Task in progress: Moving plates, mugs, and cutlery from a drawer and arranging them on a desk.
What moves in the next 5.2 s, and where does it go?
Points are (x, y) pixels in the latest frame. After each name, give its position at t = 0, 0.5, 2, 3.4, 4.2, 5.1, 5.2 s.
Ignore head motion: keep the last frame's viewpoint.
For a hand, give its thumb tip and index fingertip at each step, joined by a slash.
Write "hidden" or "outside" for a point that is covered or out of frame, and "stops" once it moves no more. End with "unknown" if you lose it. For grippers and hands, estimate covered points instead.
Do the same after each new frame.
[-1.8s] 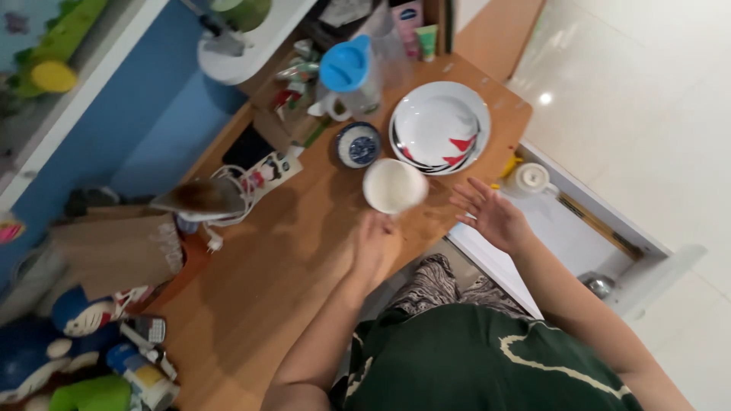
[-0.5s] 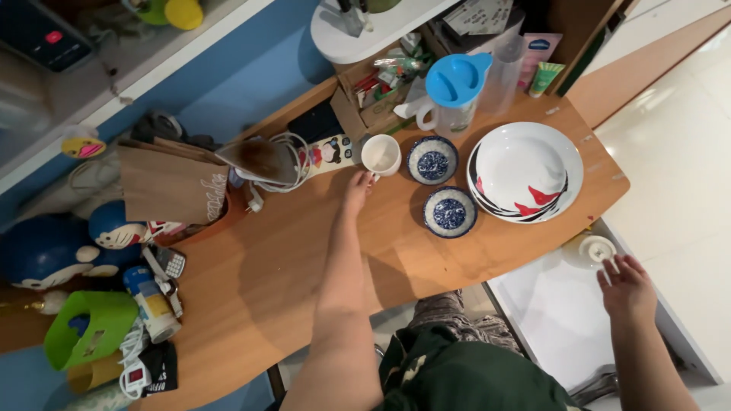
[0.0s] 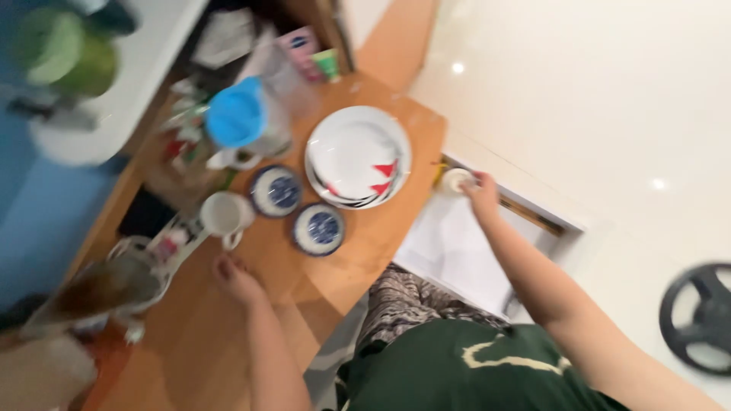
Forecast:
white ceramic mug: (457, 183) (449, 174) (291, 229) (253, 234) stops
yellow plastic cup: hidden (433, 180) (433, 180) (433, 180) (440, 183) (448, 256) (431, 261)
left hand: (222, 258)/(224, 256) (292, 234)/(294, 232) (279, 253)/(292, 252) (251, 264)/(248, 259) (324, 267)/(324, 258) (430, 250)/(407, 216) (404, 250)/(393, 222)
right hand: (460, 185)/(473, 174) (441, 198)/(451, 163) (410, 200)/(387, 179) (438, 189)/(439, 175) (445, 191)/(449, 186) (462, 229)/(456, 232) (449, 239)/(446, 243)

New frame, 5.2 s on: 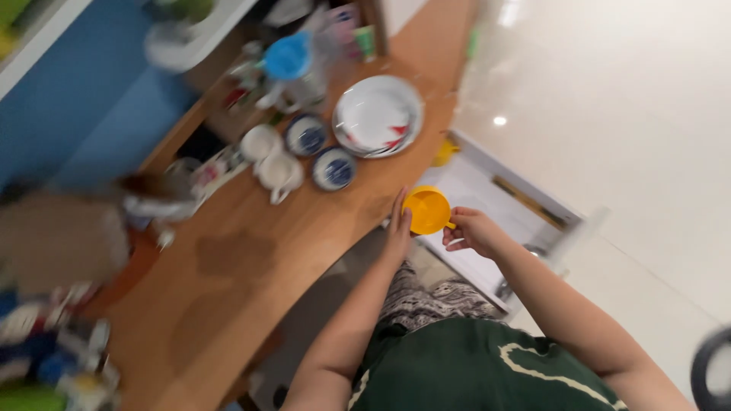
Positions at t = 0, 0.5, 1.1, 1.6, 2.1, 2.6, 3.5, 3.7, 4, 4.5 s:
yellow plastic cup: (426, 210) (319, 226) (315, 215) (305, 219) stops
yellow plastic cup: (444, 152) (444, 152) (444, 152) (444, 152) (444, 152) (447, 160) (441, 199) (423, 201) (360, 207) (300, 238)
left hand: (407, 209)/(404, 190) (304, 214)/(310, 219) (321, 216)/(296, 200) (330, 245)/(292, 223) unknown
right hand: (451, 215)/(447, 219) (403, 230)/(397, 235) (435, 222)/(426, 226) (462, 216)/(464, 212) (462, 177)/(463, 156) (457, 176)/(459, 172) (449, 224)/(439, 221) (436, 221)/(428, 223) (383, 224)/(378, 230) (331, 251)/(329, 254)

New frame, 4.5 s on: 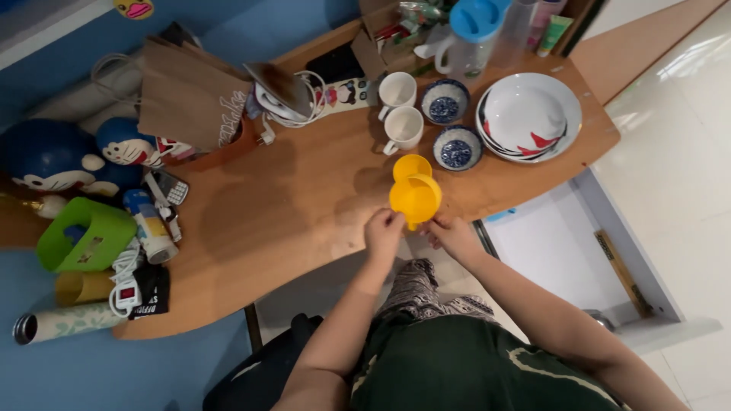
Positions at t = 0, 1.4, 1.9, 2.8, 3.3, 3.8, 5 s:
yellow plastic cup: (415, 199) (378, 202) stops
blue plastic cup: (500, 215) hidden (499, 233) (562, 260) (515, 238) (338, 208) (322, 215)
left hand: (400, 214)/(397, 219) (350, 184)/(343, 188) (426, 231)/(416, 239) (530, 263)/(518, 267) (499, 240)/(490, 244) (322, 213)/(319, 219) (426, 222)/(422, 219)
right hand: (429, 224)/(424, 226) (541, 246)/(539, 242) (508, 238)/(510, 222) (559, 284)/(552, 287) (516, 265)/(512, 268) (521, 241)/(514, 239) (555, 308)/(550, 305)

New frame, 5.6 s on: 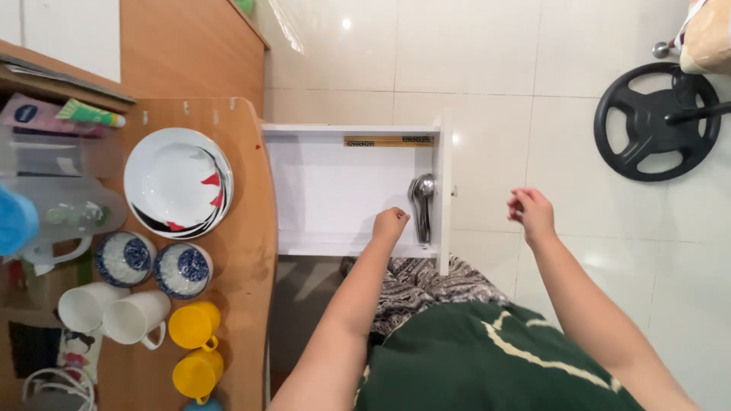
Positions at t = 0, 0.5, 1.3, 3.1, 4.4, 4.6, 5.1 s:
metal fork: (415, 205) (420, 198) (394, 195) (168, 310) (163, 307) stops
left hand: (408, 215)/(404, 215) (420, 201)/(410, 205) (394, 194)/(392, 197) (167, 298)/(174, 302) (267, 204)/(261, 198) (385, 174)/(383, 172) (417, 180)/(411, 188)
right hand: (518, 192)/(512, 193) (523, 204)/(517, 204) (509, 193)/(503, 193) (409, 209)/(417, 200) (467, 158)/(463, 164) (502, 160)/(497, 165) (547, 185)/(541, 191)

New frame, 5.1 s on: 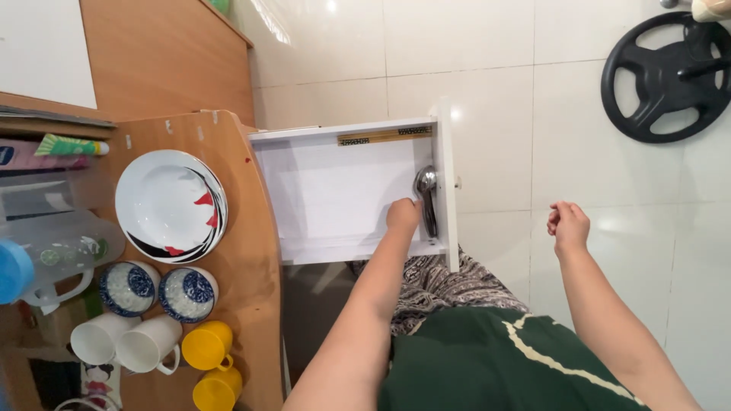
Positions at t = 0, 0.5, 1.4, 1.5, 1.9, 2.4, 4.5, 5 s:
metal fork: (419, 200) (412, 205) (227, 271) (202, 307) (142, 375) (191, 337) hidden (166, 371)
metal spoon: hidden hidden hidden hidden hidden hidden (432, 185) (368, 209)
left hand: (420, 200)/(413, 208) (414, 202)/(411, 204) (229, 268)/(237, 273) (193, 300)/(202, 303) (135, 373)/(147, 372) (186, 331)/(196, 335) unknown
right hand: (559, 201)/(553, 207) (540, 191)/(535, 198) (428, 174)/(428, 179) (421, 176)/(420, 181) (410, 180)/(411, 186) (404, 180)/(404, 185) (426, 200)/(432, 198) (375, 227)/(382, 226)

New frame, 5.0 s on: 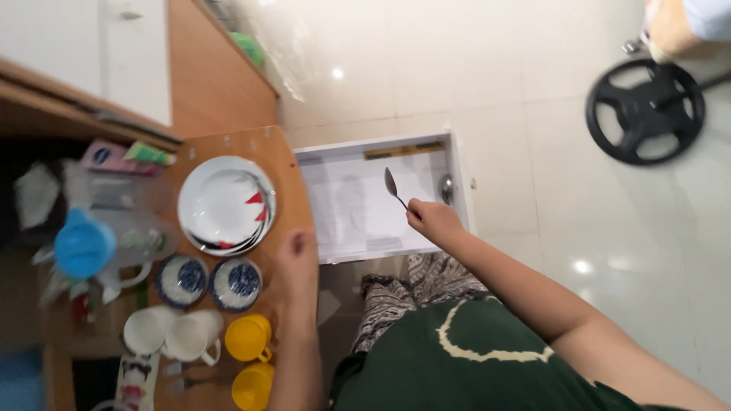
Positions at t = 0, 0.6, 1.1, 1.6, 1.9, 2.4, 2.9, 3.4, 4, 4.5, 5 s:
metal spoon: (401, 199) (333, 235) (267, 286) (166, 399) outside (189, 406) outside stops
metal spoon: hidden hidden hidden hidden hidden hidden hidden (449, 208) (441, 208) (416, 208) (385, 202)
left hand: (310, 234)/(311, 233) (345, 223)/(350, 220) (269, 264)/(275, 258) (172, 371)/(171, 365) (181, 390)/(180, 388) (200, 379)/(198, 383) (178, 401)/(180, 401) (149, 361)/(154, 361) (188, 317)/(193, 321) (206, 301)/(209, 305) (286, 258)/(289, 257)
right hand: (408, 214)/(414, 214) (364, 248)/(366, 241) (351, 287)/(339, 256) (391, 205)/(391, 185) (396, 202)/(402, 186) (412, 203)/(425, 193) (436, 214)/(447, 207) (444, 216)/(446, 219) (435, 218)/(436, 219) (420, 213)/(422, 215) (393, 214)/(395, 216)

